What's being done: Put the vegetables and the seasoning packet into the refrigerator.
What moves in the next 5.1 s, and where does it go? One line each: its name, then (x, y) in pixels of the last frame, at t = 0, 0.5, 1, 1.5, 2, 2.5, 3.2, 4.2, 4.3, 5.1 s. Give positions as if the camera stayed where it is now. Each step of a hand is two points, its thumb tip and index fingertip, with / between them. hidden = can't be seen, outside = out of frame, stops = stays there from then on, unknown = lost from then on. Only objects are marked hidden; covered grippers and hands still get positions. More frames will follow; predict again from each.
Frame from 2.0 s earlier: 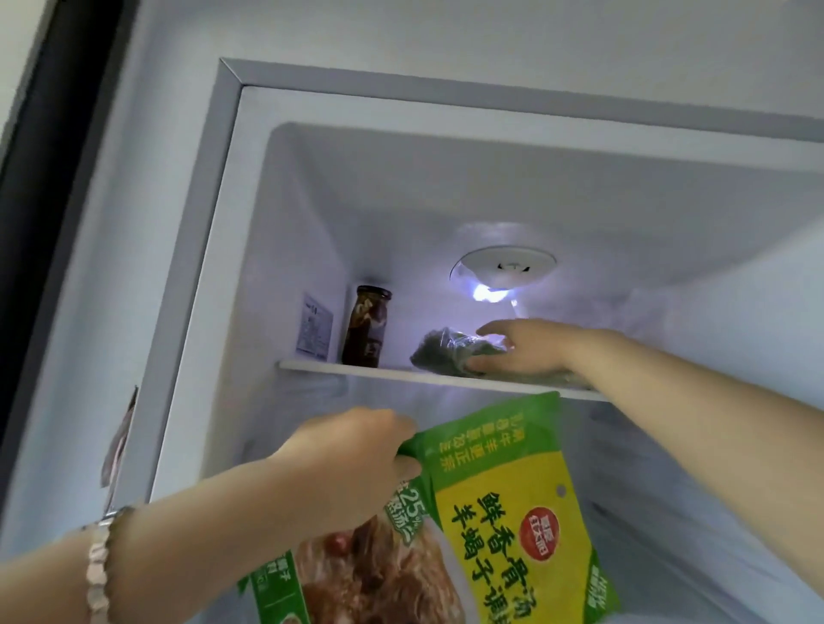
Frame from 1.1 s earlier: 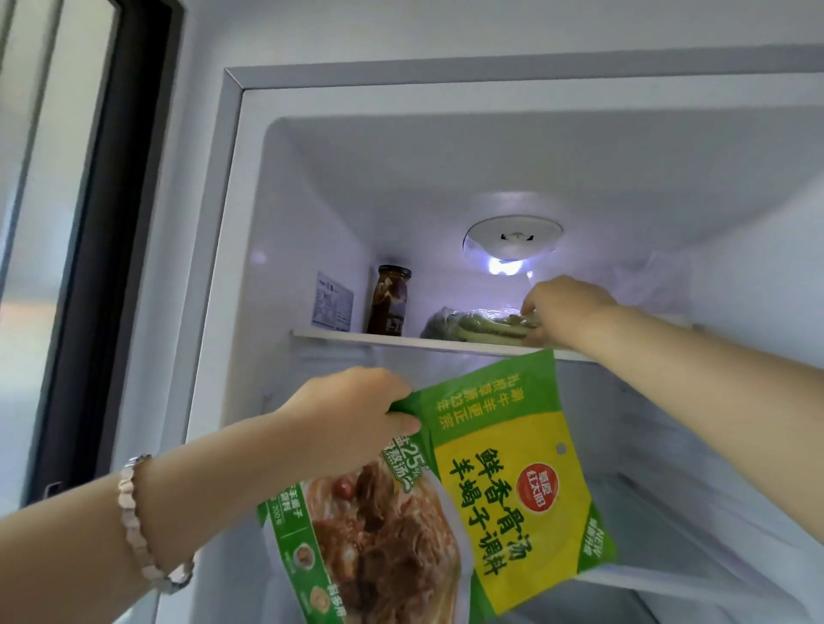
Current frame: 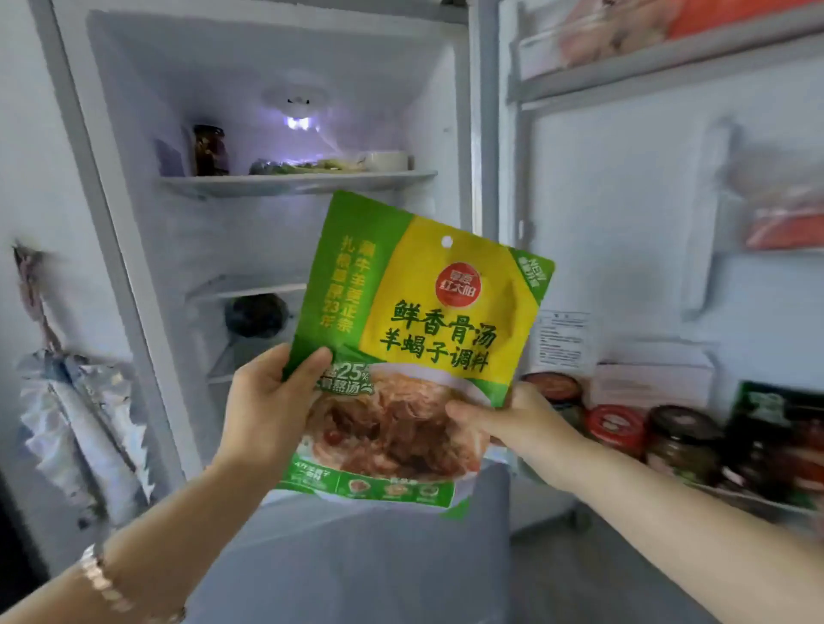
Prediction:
green and yellow seasoning packet: (409, 354) outside outside outside outside (790, 405) outside outside outside hidden
left hand: (327, 347)/(341, 360) (722, 444)/(733, 417) outside outside (790, 430)/(729, 397) (780, 424)/(740, 420) (742, 390)/(731, 389) outside outside outside
right hand: (442, 414)/(442, 394) outside outside outside outside outside outside outside outside outside

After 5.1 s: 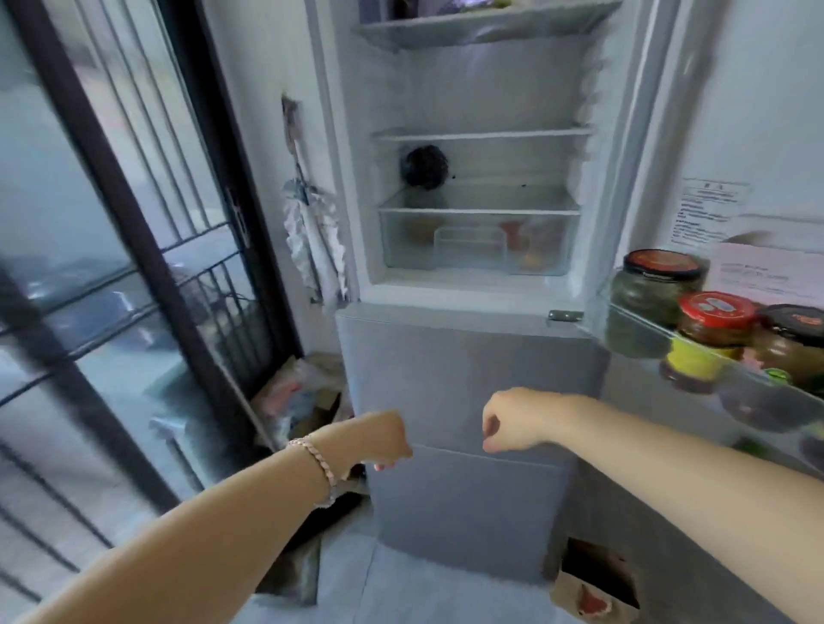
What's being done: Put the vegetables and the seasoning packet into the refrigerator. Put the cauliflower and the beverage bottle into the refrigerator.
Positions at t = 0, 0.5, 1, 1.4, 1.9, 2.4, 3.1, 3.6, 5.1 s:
left hand: (404, 449)/(391, 467) (37, 614)/outside unknown
right hand: (483, 443)/(487, 442) (178, 498)/(193, 496) unknown

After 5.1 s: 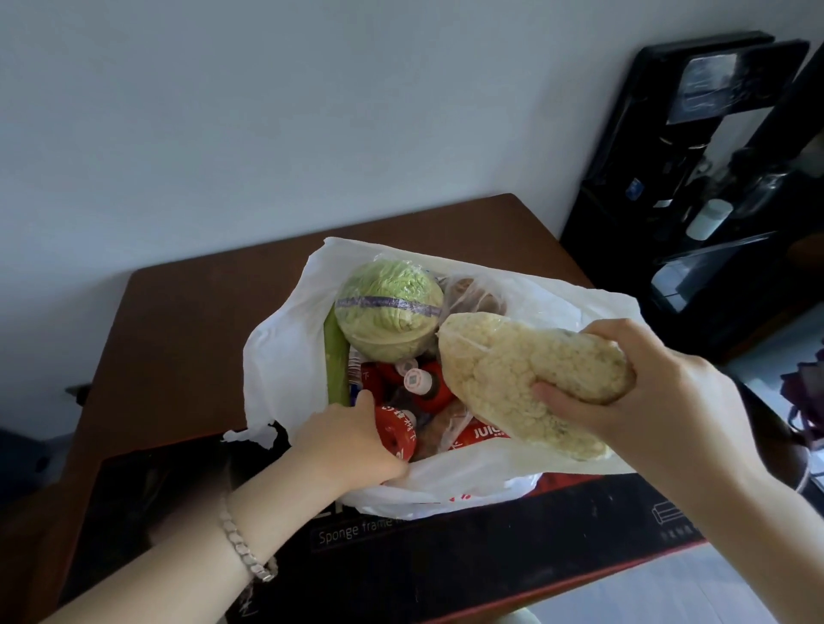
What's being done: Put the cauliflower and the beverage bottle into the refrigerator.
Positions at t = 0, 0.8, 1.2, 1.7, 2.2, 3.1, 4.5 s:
plastic-wrapped cauliflower: (530, 380) (514, 314) (646, 294) hidden hidden hidden hidden
red juice bottle with white cap: (390, 431) (272, 269) (264, 211) hidden hidden hidden hidden
left hand: (405, 463)/(374, 410) (300, 303)/(287, 220) (300, 282)/(284, 139) unknown
right hand: (529, 397)/(562, 343) (504, 266)/(579, 239) (798, 219)/outside unknown

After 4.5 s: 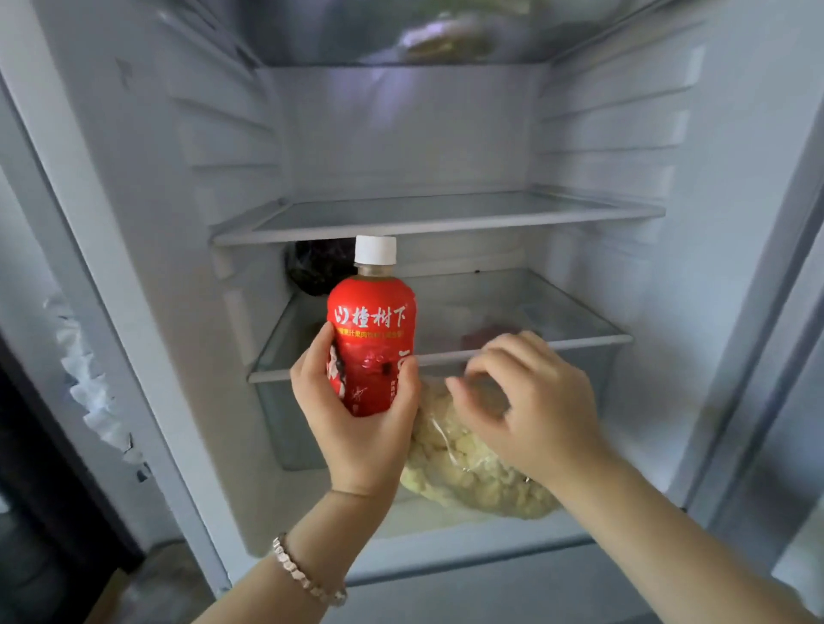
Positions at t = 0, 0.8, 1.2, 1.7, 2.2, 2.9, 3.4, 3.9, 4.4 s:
plastic-wrapped cauliflower: (474, 457) (469, 483) (514, 412) (517, 291) (505, 282) (466, 269) (470, 276) stops
red juice bottle with white cap: (371, 337) (360, 377) (296, 406) (318, 394) (335, 378) (303, 362) (362, 290) (449, 101) (346, 149)
left hand: (406, 361)/(329, 319) (372, 392)/(299, 347) (326, 429)/(249, 386) (358, 425)/(295, 363) (368, 425)/(320, 354) (339, 415)/(292, 344) (401, 355)/(336, 277) (330, 185)/(320, 200) (321, 185)/(317, 213)
right hand: (446, 372)/(466, 376) (509, 531)/(513, 434) (580, 390)/(567, 368) (564, 265)/(533, 284) (509, 294)/(567, 281) (418, 278)/(483, 240) (349, 279)/(361, 252) (402, 120)/(449, 70) (322, 154)/(356, 153)

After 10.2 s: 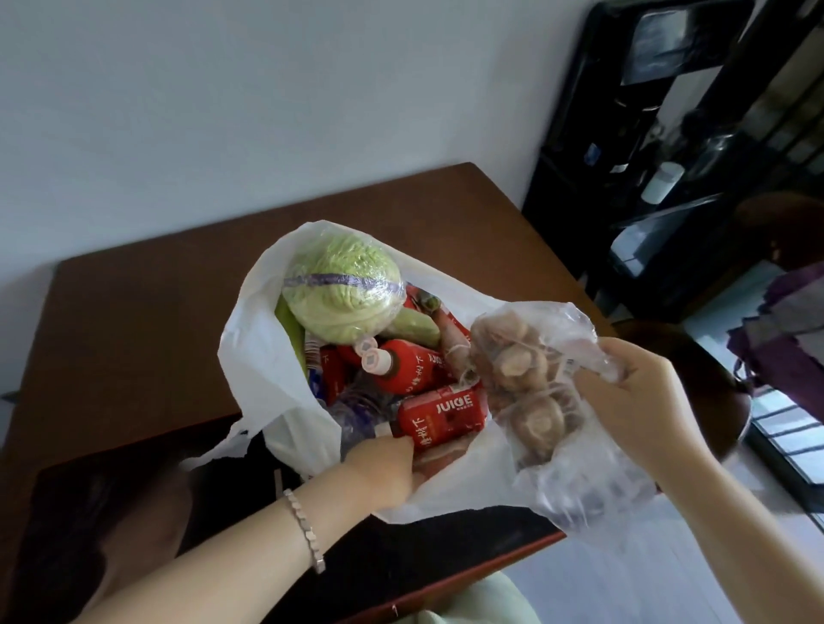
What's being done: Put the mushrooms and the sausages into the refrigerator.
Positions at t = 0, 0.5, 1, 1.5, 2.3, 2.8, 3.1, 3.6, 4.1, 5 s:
clear bag of brown mushrooms: (543, 401) (546, 403) (512, 405) outside hidden hidden hidden hidden hidden hidden
plastic-wrapped sausage: (438, 458) (433, 437) (369, 319) (668, 356) hidden hidden hidden hidden hidden hidden
left hand: (428, 467)/(409, 455) (429, 454)/(401, 431) (375, 337)/(381, 330) (638, 402)/(611, 375) unknown
right hand: (570, 365)/(559, 363) (583, 376)/(593, 387) (546, 352)/(532, 321) outside unknown

